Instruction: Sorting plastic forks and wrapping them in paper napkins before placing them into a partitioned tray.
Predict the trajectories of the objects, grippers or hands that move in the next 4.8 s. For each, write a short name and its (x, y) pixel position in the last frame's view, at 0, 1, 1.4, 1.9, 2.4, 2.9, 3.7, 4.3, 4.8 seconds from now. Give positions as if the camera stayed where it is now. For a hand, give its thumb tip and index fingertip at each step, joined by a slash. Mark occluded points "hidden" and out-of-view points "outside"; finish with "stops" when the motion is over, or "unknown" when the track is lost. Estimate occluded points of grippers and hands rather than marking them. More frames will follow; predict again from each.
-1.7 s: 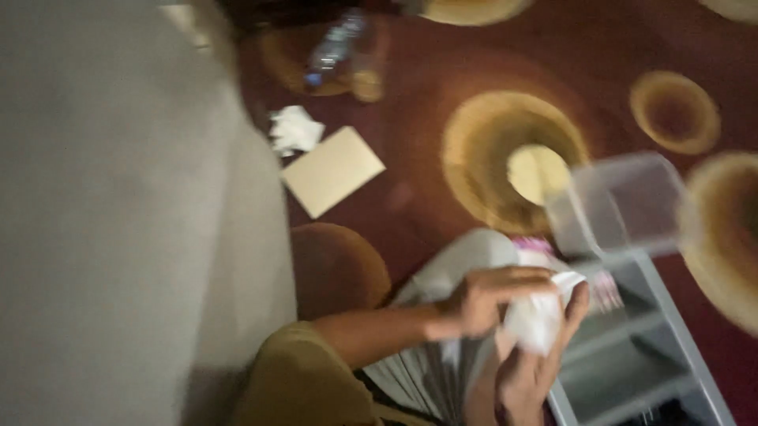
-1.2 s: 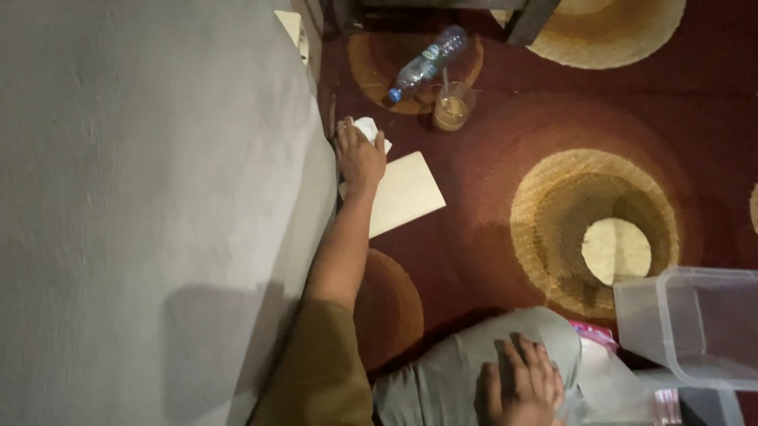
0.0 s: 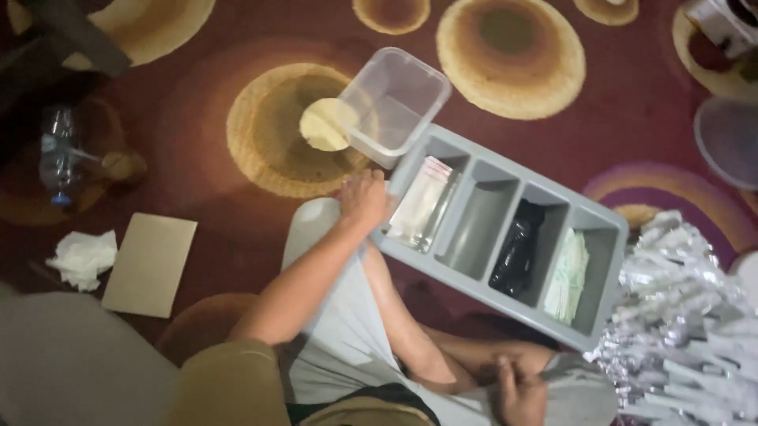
white paper napkin: hidden (505, 293) (584, 320) (600, 314) (584, 309) (587, 301) (576, 303) (576, 319) (579, 312)
black plastic fork: hidden hidden hidden hidden (551, 235) (611, 306) (583, 301) (582, 315) (569, 310)
left hand: (389, 195)/(376, 182) (553, 257)/(546, 260) (536, 242)/(532, 251) (531, 237)/(528, 243) (554, 242)/(547, 232) (588, 316)/(592, 306) (560, 332)/(555, 302) (549, 332)/(543, 320) (543, 329)/(534, 319)
right hand: (502, 364)/(497, 361) (498, 297)/(496, 290) (605, 317)/(634, 316) (609, 321)/(629, 312) (622, 324)/(624, 310) (613, 316)/(607, 295) (580, 308)/(593, 296) (605, 307)/(590, 313) (600, 314)/(604, 305)

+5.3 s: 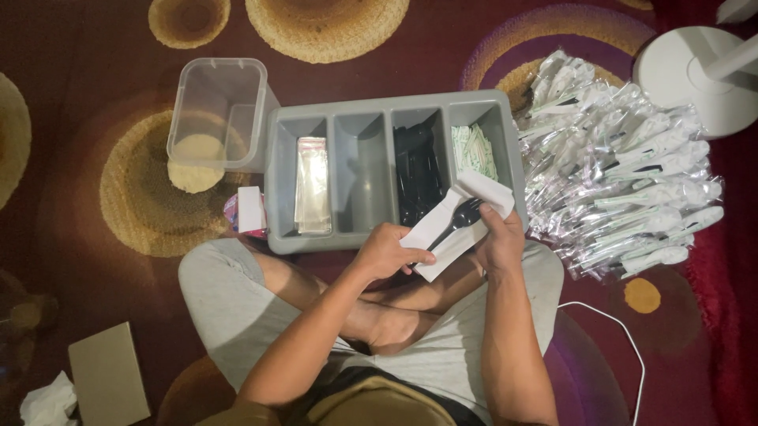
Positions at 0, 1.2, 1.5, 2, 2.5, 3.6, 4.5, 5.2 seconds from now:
white paper napkin: (457, 224) (452, 224) (449, 223) (449, 218) (451, 219) (437, 211) (428, 218) (417, 225)
black plastic fork: (451, 227) (447, 233) (445, 232) (447, 224) (447, 228) (427, 235) stops
left hand: (434, 261)/(422, 254) (438, 257)/(427, 257) (439, 254)/(427, 256) (441, 247)/(431, 253) (445, 250)/(434, 257) (434, 199)/(431, 195) (419, 202)/(421, 192) (413, 196)/(415, 183)
right hand: (487, 207)/(487, 203) (476, 209)/(468, 209) (471, 212)/(466, 211) (469, 204)/(466, 220) (460, 206)/(469, 198) (429, 224)/(429, 213) (418, 226)/(465, 183) (418, 232)/(457, 186)

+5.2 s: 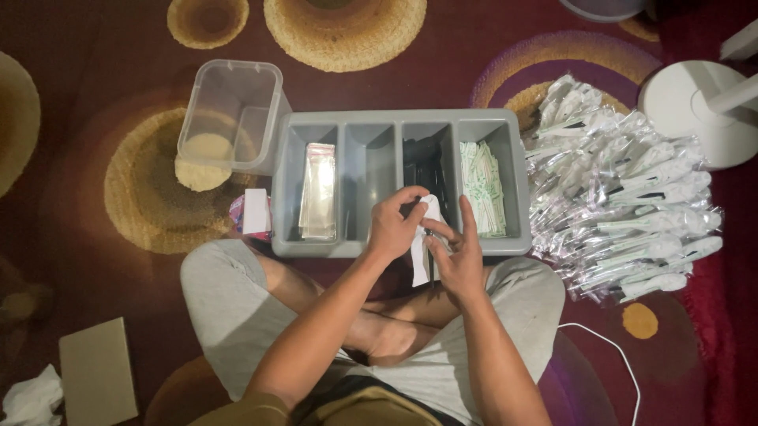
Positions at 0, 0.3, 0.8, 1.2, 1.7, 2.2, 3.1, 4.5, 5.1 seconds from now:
white paper napkin: (425, 234) (426, 233) (441, 222) (441, 222) (448, 219) (449, 222) (461, 211) (460, 205) (465, 205)
black plastic fork: (430, 243) (428, 240) (435, 230) (441, 225) (443, 224) (446, 221) (460, 211) stops
left hand: (423, 205)/(426, 193) (428, 202)/(434, 192) (421, 212)/(422, 212) (427, 238)/(423, 231) (420, 242)/(427, 235) (425, 252)/(431, 245) (443, 239)/(440, 237) (422, 232)/(420, 245) (426, 236)/(427, 242)
right hand: (426, 241)/(467, 199) (427, 236)/(442, 211) (438, 232)/(446, 204) (444, 230)/(450, 204) (446, 226)/(460, 199) (435, 228)/(462, 196) (443, 219)/(475, 195) (440, 227)/(475, 192) (442, 225)/(479, 191)

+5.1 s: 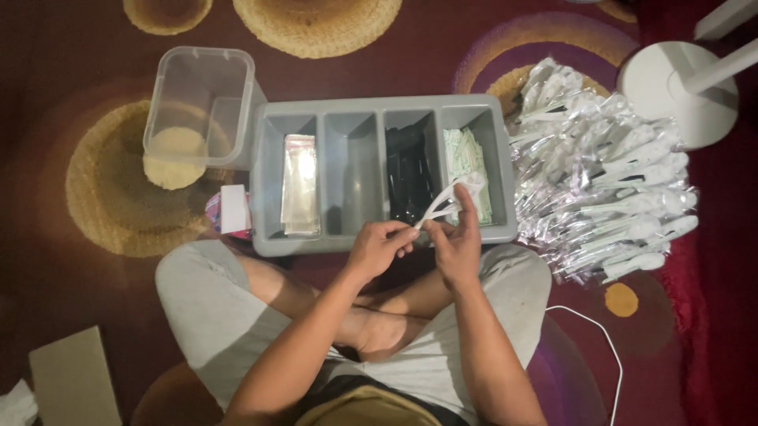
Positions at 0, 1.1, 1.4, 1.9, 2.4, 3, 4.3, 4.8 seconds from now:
white paper napkin: (452, 200) (465, 197) (456, 200) (449, 201) (450, 202) (447, 202) (303, 142) (377, 225)
black plastic fork: (447, 205) (462, 199) (453, 202) (447, 204) (447, 205) (444, 204) (302, 145) (377, 228)
clear plastic sleeve: hidden (309, 162) (305, 166) (287, 170) (251, 120) (274, 187) (197, 263) (278, 291)
left hand: (413, 233)/(414, 239) (305, 191)/(308, 194) (301, 194)/(305, 201) (275, 179)/(272, 175) (225, 148)/(215, 140) (260, 193)/(267, 172) (198, 270)/(209, 252) (287, 269)/(325, 245)
right hand: (430, 221)/(467, 185) (446, 212)/(485, 182) (439, 215)/(474, 183) (433, 219)/(466, 186) (433, 222)/(465, 188) (430, 222)/(462, 185) (297, 160)/(311, 125) (374, 259)/(384, 196)

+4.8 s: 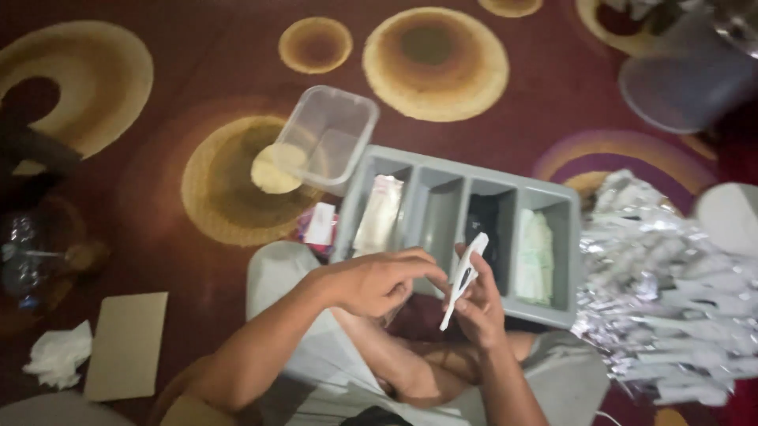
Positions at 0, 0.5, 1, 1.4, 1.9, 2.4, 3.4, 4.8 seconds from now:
white paper napkin: (465, 276) (502, 300) (524, 264) (504, 257) (466, 279) (467, 278) (461, 282) (453, 276)
black plastic fork: (464, 278) (501, 303) (524, 266) (501, 262) (465, 283) (466, 283) (461, 288) (455, 282)
clear plastic sleeve: (393, 306) (464, 301) (486, 269) (460, 269) (435, 225) (434, 231) (453, 252) (447, 254)
left hand: (403, 290)/(444, 279) (464, 267)/(497, 266) (444, 294)/(467, 319) (454, 271)/(454, 267) (439, 237)/(439, 235) (437, 240)/(436, 236) (445, 262)/(446, 255) (446, 266)/(440, 259)
right hand: (456, 305)/(478, 252) (493, 335)/(513, 275) (513, 285)/(542, 248) (486, 281)/(517, 241) (463, 309)/(464, 263) (464, 308)/(462, 262) (465, 310)/(455, 270) (464, 302)/(450, 277)

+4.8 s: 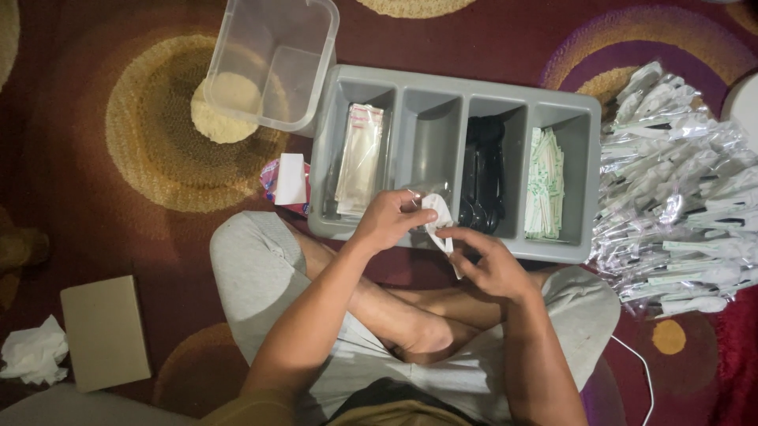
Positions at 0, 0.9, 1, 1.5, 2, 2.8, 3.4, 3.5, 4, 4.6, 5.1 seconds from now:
white paper napkin: (441, 227) (438, 211) (437, 208) (427, 198) (422, 191) (414, 183) (424, 192) (427, 192) (427, 191) (414, 177) (414, 174)
black plastic fork: (443, 234) (440, 217) (439, 212) (430, 202) (424, 192) (418, 187) (428, 195) (431, 197) (431, 196) (417, 181) (418, 178)
clear plastic sleeve: (432, 204) (431, 198) (429, 195) (417, 190) (411, 178) (408, 176) (419, 186) (422, 187) (424, 188) (414, 177) (417, 177)
green-and-white wrapped toothpick: hidden hidden hidden hidden hidden (462, 232) (451, 231) (451, 225) (443, 213) (435, 200) (434, 197)
left hand: (432, 217)/(425, 206) (442, 230)/(436, 224) (444, 229)/(434, 227) (444, 218)/(432, 212) (441, 207)/(427, 204) (436, 201)/(424, 199) (443, 207)/(432, 205) (446, 211)/(435, 207) (446, 216)/(434, 211) (442, 206)/(429, 199) (448, 223)/(437, 217)
right hand: (454, 257)/(438, 232) (452, 243)/(482, 191) (451, 241)/(483, 190) (541, 217)/(547, 205) (549, 227)/(560, 212) (464, 248)/(472, 234) (451, 244)/(458, 232) (451, 242)/(460, 230) (444, 235)/(459, 226) (449, 228)/(455, 223) (449, 226)/(459, 222)

